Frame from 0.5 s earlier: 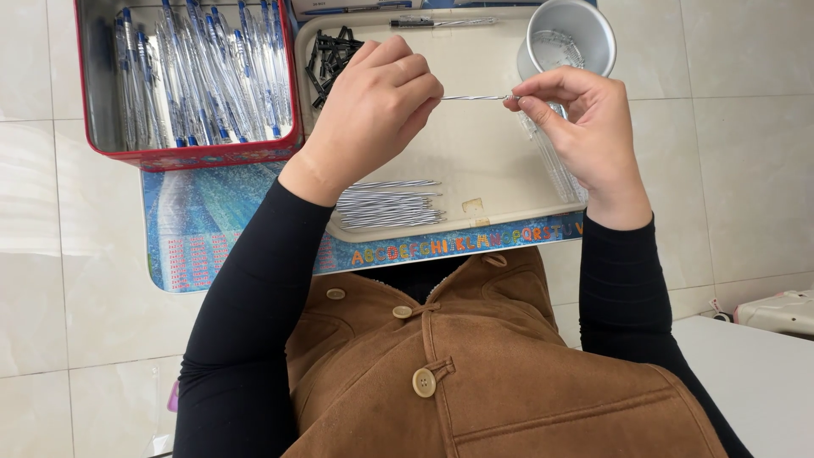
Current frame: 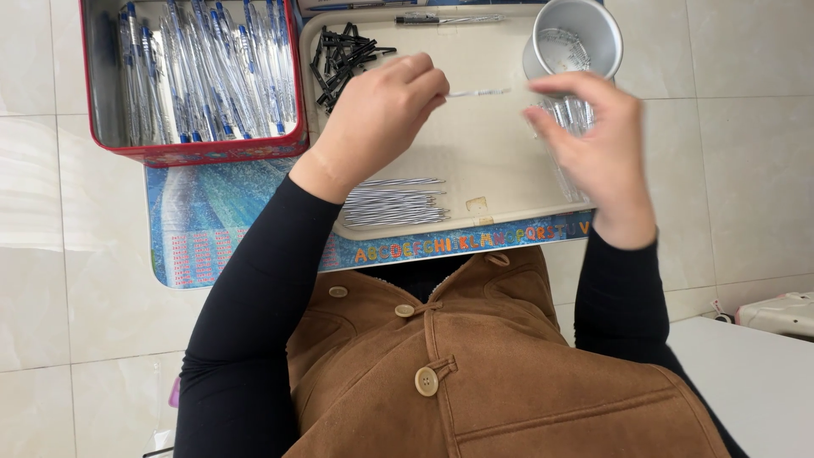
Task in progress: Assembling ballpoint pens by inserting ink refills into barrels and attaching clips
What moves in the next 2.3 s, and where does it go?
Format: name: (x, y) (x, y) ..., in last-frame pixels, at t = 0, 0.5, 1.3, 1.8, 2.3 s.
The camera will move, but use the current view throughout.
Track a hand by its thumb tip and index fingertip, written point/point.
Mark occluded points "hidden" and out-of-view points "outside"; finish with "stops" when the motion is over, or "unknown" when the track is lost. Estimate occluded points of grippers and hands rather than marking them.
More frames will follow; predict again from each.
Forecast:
clear plastic pen barrel: (539, 147) (531, 145) (518, 126) (487, 121) (521, 91)
left hand: (437, 90)/(429, 96) (430, 84)/(425, 93) (403, 72)/(416, 81) (440, 73)/(450, 81) (365, 74)/(351, 72)
right hand: (528, 109)/(531, 94) (527, 147)/(542, 146) (527, 130)/(513, 125) (496, 122)/(480, 117) (529, 96)/(509, 85)

